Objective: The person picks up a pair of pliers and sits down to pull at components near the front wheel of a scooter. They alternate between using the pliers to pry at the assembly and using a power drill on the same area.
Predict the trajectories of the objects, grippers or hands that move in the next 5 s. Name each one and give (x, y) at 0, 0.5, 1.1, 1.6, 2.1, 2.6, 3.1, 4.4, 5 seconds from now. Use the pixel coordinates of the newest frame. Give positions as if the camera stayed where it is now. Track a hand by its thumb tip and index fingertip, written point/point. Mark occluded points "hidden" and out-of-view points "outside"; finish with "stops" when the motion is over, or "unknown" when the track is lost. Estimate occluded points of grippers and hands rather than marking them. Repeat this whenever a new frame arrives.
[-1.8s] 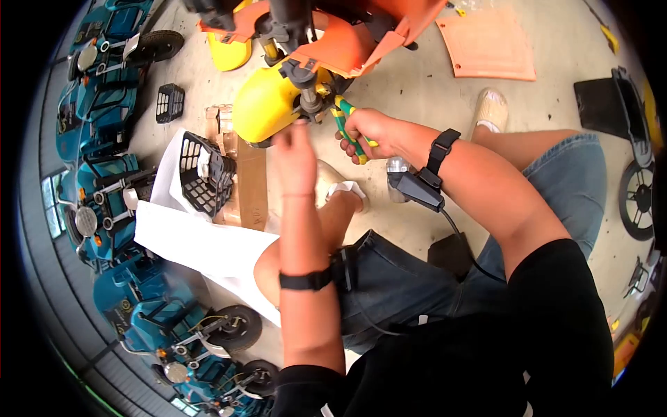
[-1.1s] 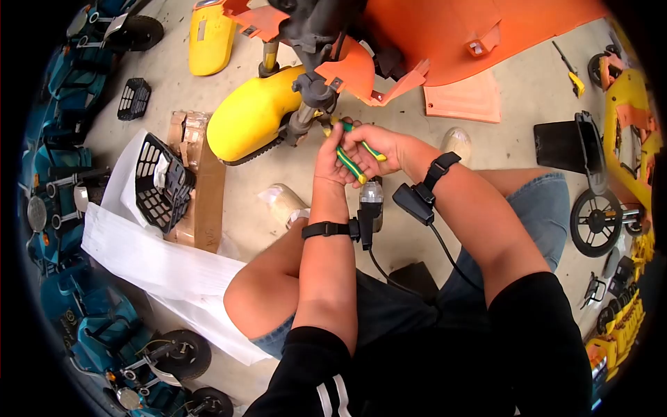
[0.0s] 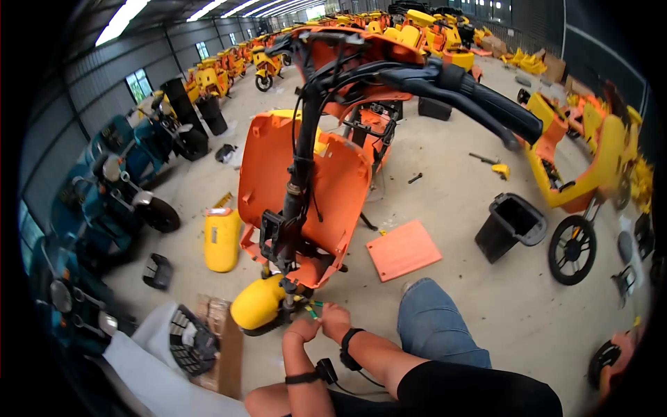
green and yellow pliers: (313, 310) (312, 306) (312, 302) (313, 290) (313, 294) (311, 306) (310, 307) (308, 310) (305, 313)
orange scooter with yellow front fender: (302, 203) (316, 201) (346, 238) (404, 212) (362, 240) (282, 281) stops
left hand: (323, 321)/(310, 322) (537, 132)/(525, 126) (427, 25)/(409, 33) (577, 82)/(560, 91) (493, 101)/(464, 102) (290, 322)/(284, 295) (318, 306)/(318, 309) (316, 311)/(316, 315) (312, 315)/(314, 313)
right hand: (323, 317)/(331, 304) (320, 308)/(323, 297) (324, 306)/(324, 295) (331, 288)/(325, 280) (332, 297)/(326, 289) (328, 319)/(327, 308) (324, 325)/(324, 314) (319, 332)/(314, 329) (317, 338)/(319, 322)

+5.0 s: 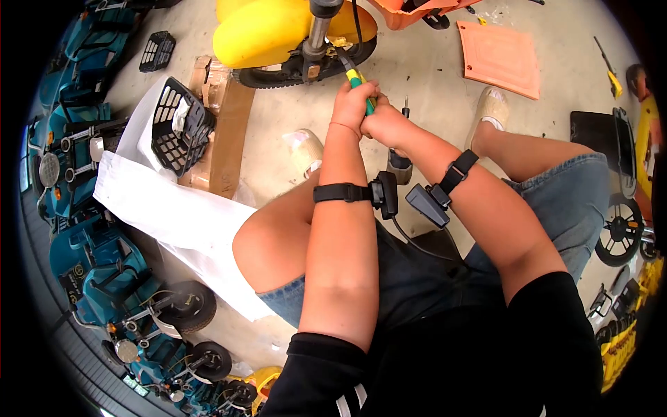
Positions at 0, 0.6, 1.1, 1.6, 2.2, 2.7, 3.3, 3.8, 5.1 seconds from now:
green and yellow pliers: (356, 81) (341, 78) (352, 75) (359, 80) (343, 71) (359, 85) (368, 82) (371, 81) (368, 103)
left hand: (370, 87)/(372, 85) (354, 70)/(362, 77) (360, 70)/(366, 70) (370, 81)/(375, 89) (364, 90)/(336, 87) (355, 70)/(376, 67) (368, 62)/(372, 66) (377, 67)/(383, 71) (372, 82)/(371, 87)
right hand: (366, 129)/(374, 101) (338, 120)/(343, 105) (356, 107)/(367, 82) (362, 123)/(365, 118) (341, 113)/(335, 114) (374, 111)/(354, 112) (373, 130)/(401, 88) (376, 112)/(397, 89) (399, 90)/(393, 97)

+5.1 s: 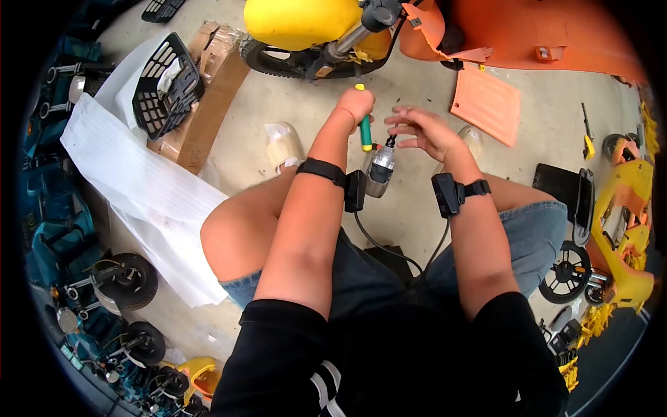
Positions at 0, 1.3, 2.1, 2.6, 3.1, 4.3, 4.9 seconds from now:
green and yellow pliers: (364, 115) (373, 108) (358, 94) (366, 107) (370, 112) (384, 186) (364, 143)
left hand: (374, 97)/(370, 101) (377, 85)/(386, 94) (365, 94)/(338, 97) (373, 88)/(349, 97) (379, 85)/(381, 91) (396, 185)/(401, 165) (377, 122)/(384, 126)
right hand: (403, 112)/(393, 116) (394, 105)/(363, 118) (340, 147)/(355, 117) (362, 122)/(358, 126) (381, 115)/(364, 142) (423, 105)/(412, 108) (358, 162)/(361, 126)

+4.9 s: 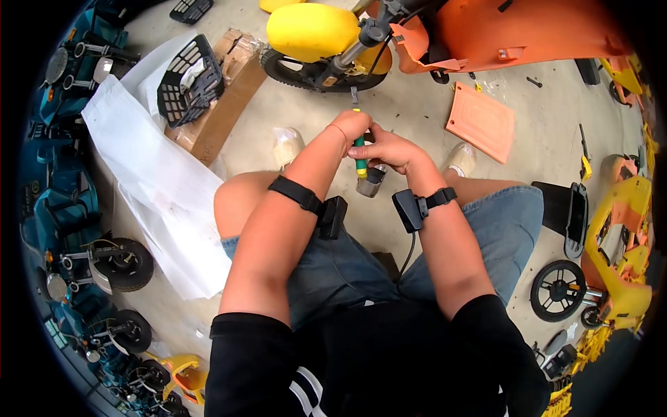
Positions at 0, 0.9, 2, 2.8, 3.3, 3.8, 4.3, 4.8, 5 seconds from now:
green and yellow pliers: (359, 141) (378, 98) (371, 99) (353, 98) (377, 111) (373, 96) (375, 87) (376, 89) (385, 92)
left hand: (370, 124)/(377, 128) (384, 104)/(368, 96) (360, 104)/(350, 105) (354, 118)/(343, 121) (354, 124)/(344, 125) (370, 126)/(362, 123) stops
right hand: (351, 153)/(357, 127) (383, 127)/(376, 106) (375, 116)/(357, 107) (350, 108)/(352, 104) (383, 128)/(379, 112) (367, 111)/(374, 106) (378, 100)/(379, 99) (383, 99)/(384, 100) (384, 100)/(384, 101)

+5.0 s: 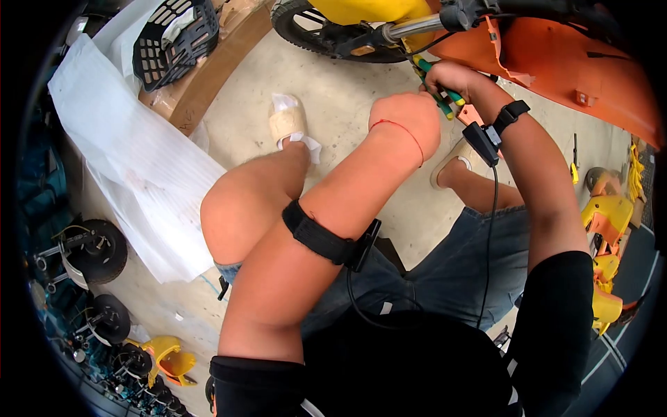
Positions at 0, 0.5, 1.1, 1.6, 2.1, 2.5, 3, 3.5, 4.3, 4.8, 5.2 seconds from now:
green and yellow pliers: (431, 79) (436, 84) (422, 82) (413, 72) (403, 79) (388, 85) (391, 86) (417, 83) (423, 75) (418, 81) (417, 75)
left hand: (426, 124)/(415, 115) (434, 124)/(421, 116) (418, 114)/(396, 100) (447, 114)/(448, 108) (414, 128)/(418, 116) (391, 124)/(376, 103) (397, 124)/(370, 98) (443, 91)/(434, 101) (453, 85)/(448, 83) (444, 92)/(438, 92) (448, 107)/(442, 102)
right hand: (429, 88)/(427, 88) (429, 88)/(428, 88) (417, 86)/(418, 94) (411, 85)/(410, 91) (400, 91)/(405, 88) (378, 88)/(374, 86) (384, 92)/(374, 83) (413, 88)/(418, 93) (422, 83)/(428, 85) (400, 75)/(405, 85) (411, 88)/(416, 88)

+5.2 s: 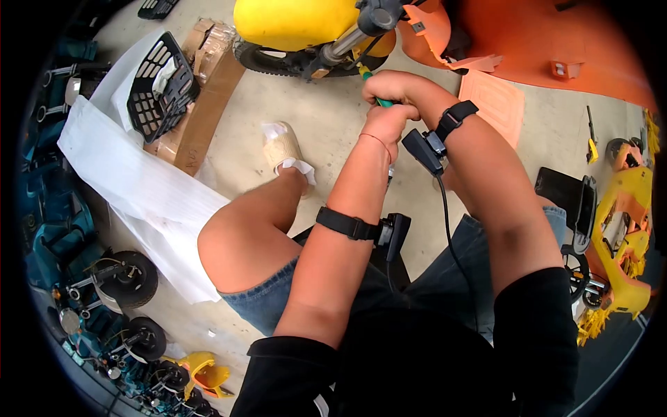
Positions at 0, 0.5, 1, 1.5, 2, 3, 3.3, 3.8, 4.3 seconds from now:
green and yellow pliers: (374, 87) (362, 82) (350, 94) (347, 90) (361, 90) (362, 92) (366, 82) (359, 92) (359, 91)
left hand: (414, 113)/(408, 109) (387, 110)/(389, 115) (359, 124)/(327, 113) (351, 119)/(323, 103) (383, 121)/(387, 124) (366, 128)/(364, 129) (401, 112)/(403, 108) (369, 135)/(372, 129) (364, 123)/(335, 109)
right hand: (372, 102)/(378, 100) (351, 102)/(357, 102) (337, 103)/(331, 100) (340, 89)/(324, 89) (352, 108)/(359, 106) (351, 96)/(338, 94) (373, 106)/(382, 96) (350, 108)/(349, 113) (365, 100)/(349, 91)

